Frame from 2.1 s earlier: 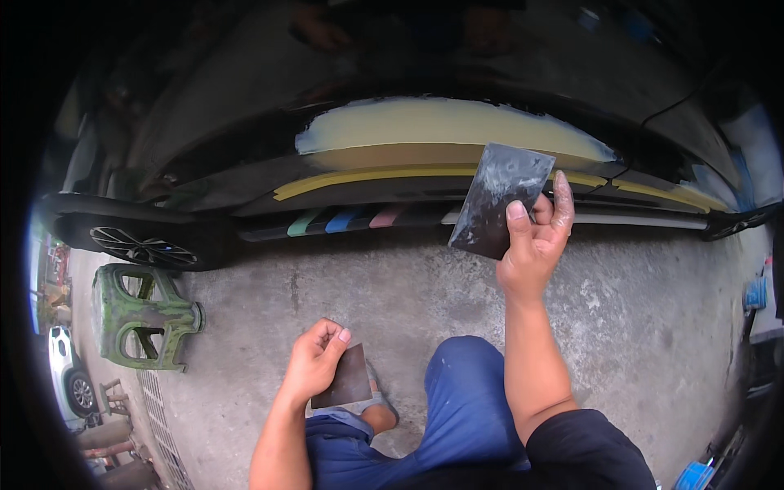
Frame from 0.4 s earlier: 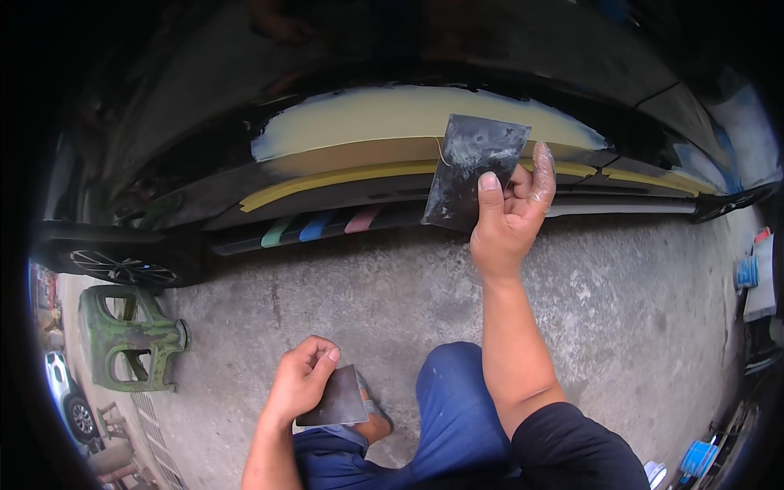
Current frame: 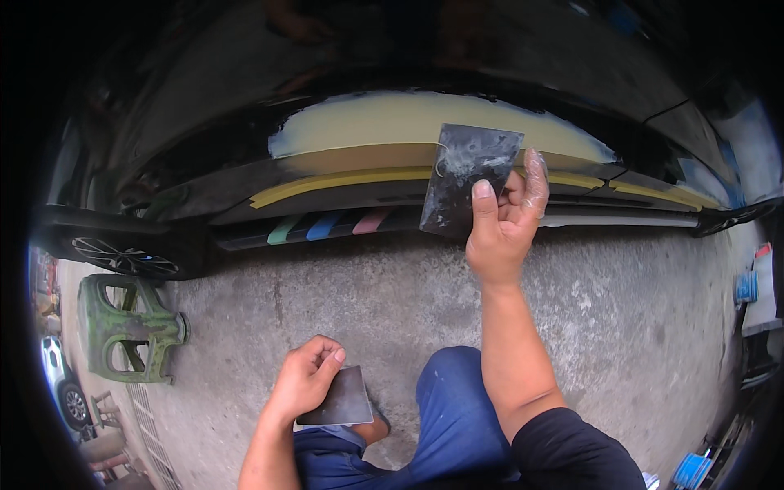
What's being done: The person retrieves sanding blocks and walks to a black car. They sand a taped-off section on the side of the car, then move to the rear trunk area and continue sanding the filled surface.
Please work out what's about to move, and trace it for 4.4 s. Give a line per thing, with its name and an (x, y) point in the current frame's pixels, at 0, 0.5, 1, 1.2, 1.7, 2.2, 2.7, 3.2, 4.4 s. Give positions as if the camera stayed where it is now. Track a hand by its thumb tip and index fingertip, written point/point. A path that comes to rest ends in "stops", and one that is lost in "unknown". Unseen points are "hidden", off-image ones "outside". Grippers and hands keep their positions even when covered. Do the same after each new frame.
dark metal scraper with white filler stains: (469, 180) (442, 179) (438, 177) (424, 178) (406, 178) (395, 177) (378, 176) (349, 178) (334, 269)
left hand: (341, 354)/(338, 353) (345, 355)/(341, 354) (345, 355)/(341, 354) (345, 356)/(342, 355) (345, 357)/(341, 355) (347, 359)/(343, 357) (347, 361)/(343, 358) (347, 359)/(343, 356) (329, 350)/(323, 337)
right hand: (477, 188)/(524, 152) (455, 186)/(499, 145) (445, 184)/(487, 141) (438, 184)/(476, 139) (418, 182)/(455, 135) (407, 179)/(435, 133) (387, 179)/(405, 134) (366, 182)/(378, 137) (353, 272)/(355, 218)

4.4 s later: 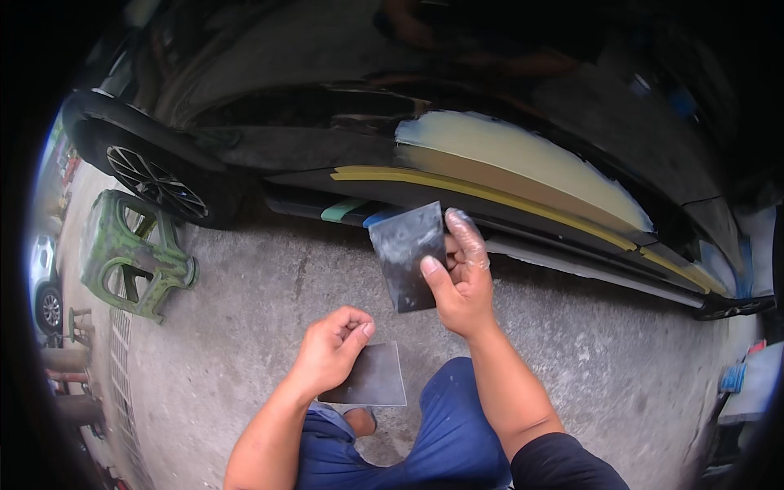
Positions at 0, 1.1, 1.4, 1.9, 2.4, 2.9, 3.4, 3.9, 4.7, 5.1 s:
dark metal scraper with white filler stains: (410, 257) (343, 329) (340, 327) (345, 324) (391, 335) (433, 329) (583, 278) (617, 245) (603, 240) (601, 240)
smooth brownish steel scraper: (364, 376) (333, 366) (338, 363) (341, 358) (348, 355) (369, 353) (404, 401) (398, 393) (395, 387) (391, 385)
left hand: (373, 332)/(368, 319) (327, 319)/(325, 320) (328, 317)/(324, 316) (336, 313)/(332, 312) (362, 305)/(364, 308) (400, 308)/(395, 319) (438, 364)/(429, 371) (427, 354)/(423, 358) (420, 348)/(416, 350) (417, 344)/(414, 347)
right hand: (426, 265)/(444, 219) (403, 207)/(391, 169) (433, 218)/(423, 176) (539, 244)/(541, 203) (539, 291)/(563, 258) (451, 336)/(468, 292) (595, 288)/(612, 268) (627, 254)/(643, 241) (614, 250)/(635, 237) (611, 249)/(634, 236)

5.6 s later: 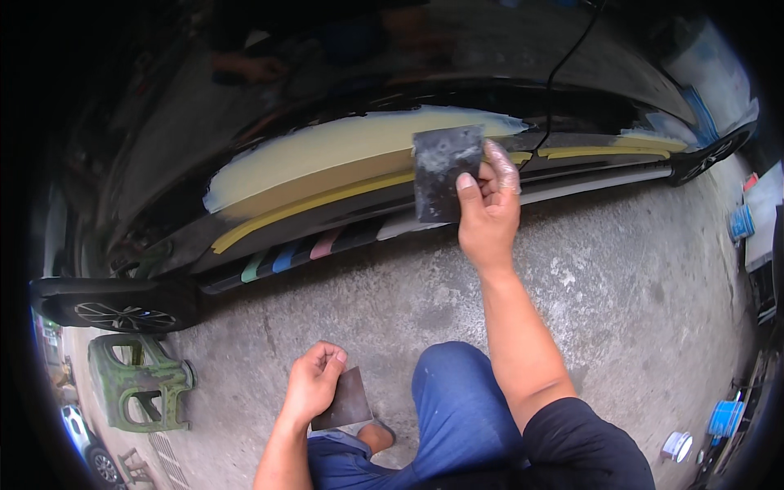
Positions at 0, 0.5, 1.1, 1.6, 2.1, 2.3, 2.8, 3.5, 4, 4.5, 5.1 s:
dark metal scraper with white filler stains: (447, 174) (421, 174) (393, 183) (392, 184) (363, 189) (368, 189) (323, 203) (288, 345) (290, 353) (297, 354) (305, 354)
smooth brownish steel scraper: (339, 401) (339, 401) (338, 402) (334, 405) (331, 404) (330, 406) (326, 406) (271, 398) (290, 389) (293, 390) (300, 390)
right hand: (462, 179)/(485, 146) (446, 177)/(469, 142) (414, 186)/(435, 148) (407, 187)/(429, 148) (377, 195)/(394, 154) (380, 194)/(399, 152) (333, 208)/(344, 167) (340, 264)/(330, 228) (293, 259)/(259, 231) (480, 175)/(512, 135) (415, 185)/(435, 135)

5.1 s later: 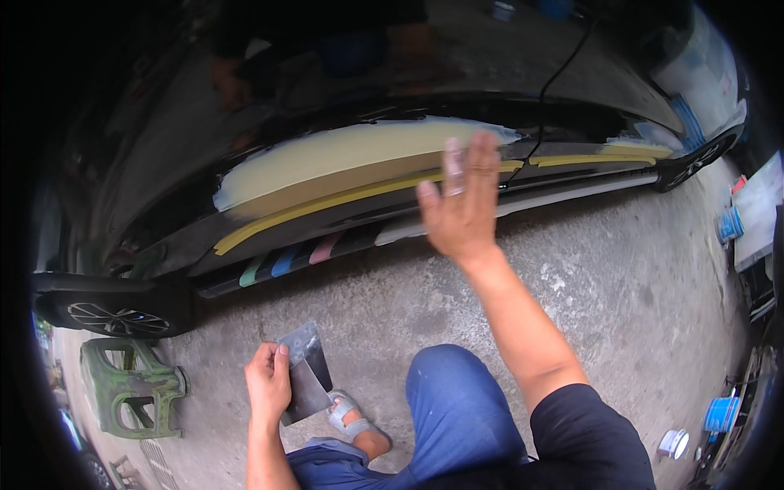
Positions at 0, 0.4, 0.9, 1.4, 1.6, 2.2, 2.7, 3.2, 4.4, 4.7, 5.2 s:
dark metal scraper with white filler stains: (306, 355) (305, 357) (306, 358) (311, 356) (309, 361) (303, 363) (292, 379) (292, 383) (296, 378) (295, 374) (345, 341)
smooth brownish steel scraper: (301, 392) (299, 393) (299, 394) (304, 392) (303, 395) (307, 398) (299, 409) (296, 413) (302, 409) (298, 402) (300, 383)
left hand: (282, 346)/(282, 357) (282, 348)/(281, 358) (282, 348)/(281, 358) (289, 346)/(287, 357) (287, 350)/(285, 358) (289, 355)/(287, 361) (284, 371)/(280, 376) (284, 376)/(279, 381) (287, 375)/(279, 371) (279, 362)/(278, 367) (301, 329)/(304, 338)
right hand: (416, 190)/(437, 143) (480, 174)/(503, 136) (418, 193)/(433, 147) (484, 189)/(512, 161) (486, 185)/(516, 157) (345, 219)/(341, 167) (316, 235)/(304, 192) (309, 234)/(307, 191) (247, 326)/(213, 317) (303, 322)/(287, 304) (350, 348)/(347, 304)

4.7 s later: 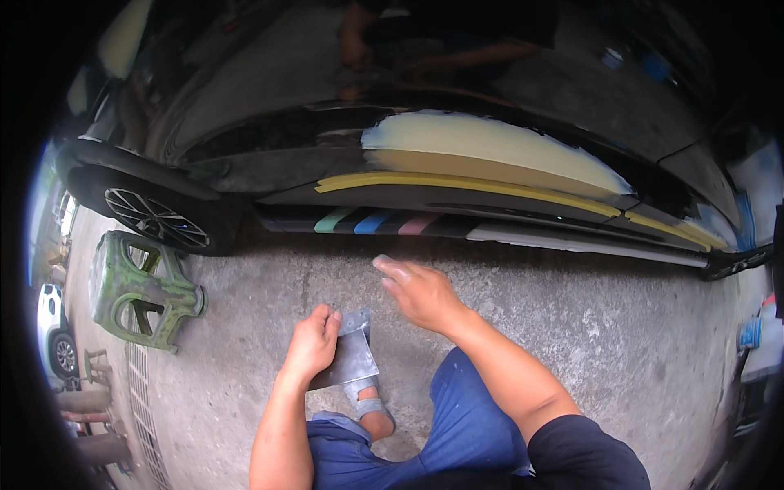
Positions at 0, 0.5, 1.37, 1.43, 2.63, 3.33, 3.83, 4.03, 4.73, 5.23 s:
dark metal scraper with white filler stains: (348, 333) (420, 317) (517, 383) (518, 391) (676, 415) (687, 337) (686, 293) (685, 288) (703, 259) (711, 251)
smooth brownish steel scraper: (341, 361) (360, 344) (441, 356) (445, 362) hidden (653, 336) (678, 280) (669, 273) (648, 317) (633, 358)
left hand: (338, 316)/(332, 322) (382, 291)/(379, 301) (460, 330)/(455, 343) (468, 342)/(463, 354) (659, 422)/(651, 435) (659, 312)/(654, 318) (672, 252)/(692, 223) (663, 244)/(685, 215) (644, 281)/(653, 253) (632, 325)/(630, 310)
right hand: (387, 286)/(378, 263) (424, 324)/(432, 282) (519, 379)/(533, 338) (525, 394)/(535, 351) (679, 413)/(683, 384) (691, 341)/(694, 323) (692, 295)/(697, 277) (691, 291)/(695, 273) (709, 265)/(713, 257) (716, 256)/(719, 250)

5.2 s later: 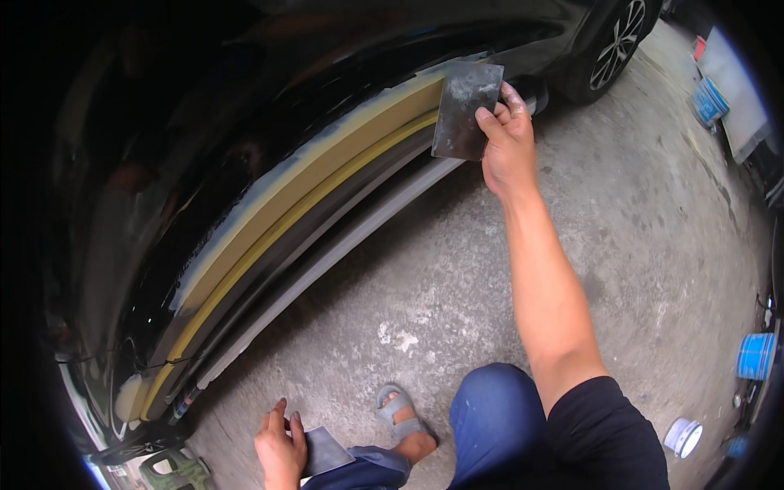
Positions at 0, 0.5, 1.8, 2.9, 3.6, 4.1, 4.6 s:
dark metal scraper with white filler stains: (467, 111) (457, 109) (413, 138) (353, 180) (334, 201) (306, 218) (295, 231)
right hand: (480, 111)/(495, 84) (467, 111)/(483, 81) (426, 138)/(441, 101) (370, 180)/(382, 133) (342, 204)/(355, 153) (326, 217)/(334, 164) (310, 228)/(313, 177)

